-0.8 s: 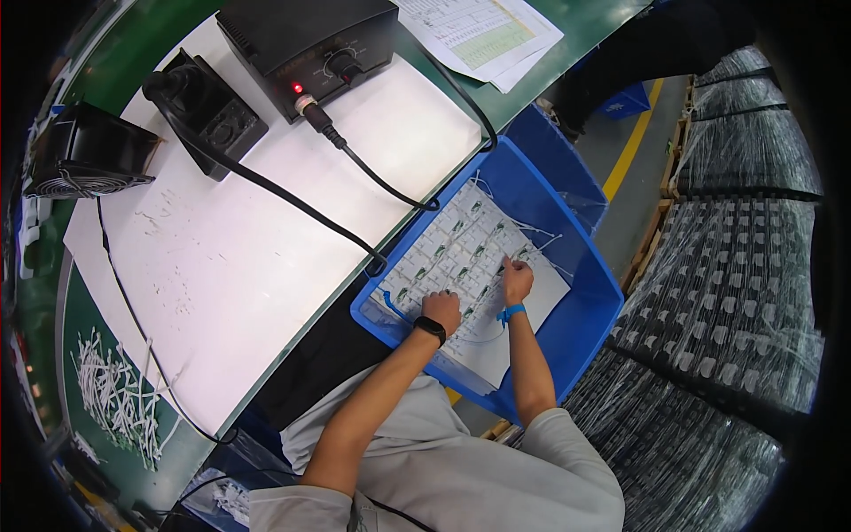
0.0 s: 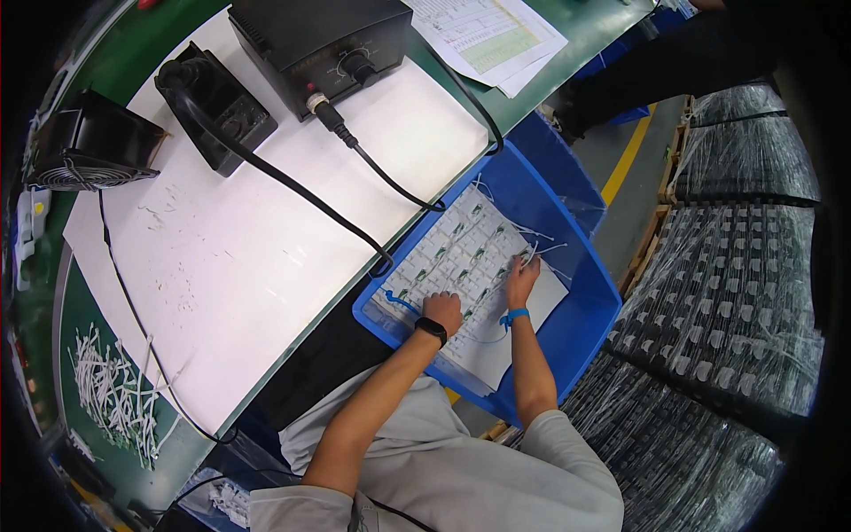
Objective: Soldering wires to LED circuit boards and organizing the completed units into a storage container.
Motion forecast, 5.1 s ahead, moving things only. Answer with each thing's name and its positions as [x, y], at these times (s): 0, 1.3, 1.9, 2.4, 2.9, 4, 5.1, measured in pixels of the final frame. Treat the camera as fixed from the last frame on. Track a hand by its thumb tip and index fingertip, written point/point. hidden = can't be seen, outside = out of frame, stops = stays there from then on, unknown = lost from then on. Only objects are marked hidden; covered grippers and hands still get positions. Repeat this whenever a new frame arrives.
left hand: [458, 314]/[450, 303] [458, 314]/[450, 302] [457, 313]/[450, 301] [454, 314]/[446, 301] [458, 313]/[451, 301] [458, 311]/[453, 303] [83, 435]/[74, 440]
right hand: [520, 255]/[521, 257] [523, 261]/[528, 253] [536, 256]/[537, 247] [504, 269]/[519, 258] [502, 277]/[514, 274] [504, 277]/[514, 272] [356, 371]/[349, 374]

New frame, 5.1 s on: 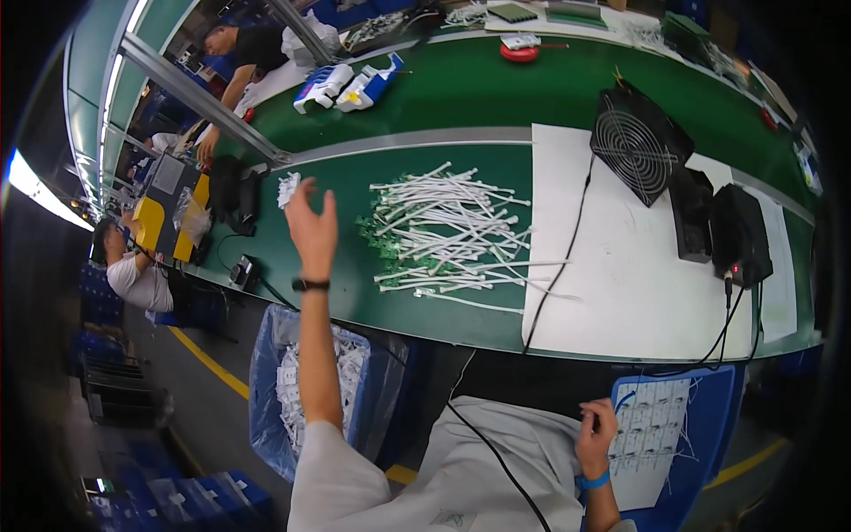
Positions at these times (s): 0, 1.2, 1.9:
bunch of white plastic housings: [287, 189] [641, 481] [580, 492]
left hand: [333, 195]/[314, 183] [618, 485]/[671, 450] [603, 457]/[624, 444]
right hand: [590, 412]/[586, 410] [632, 481]/[649, 462] [574, 492]/[578, 487]

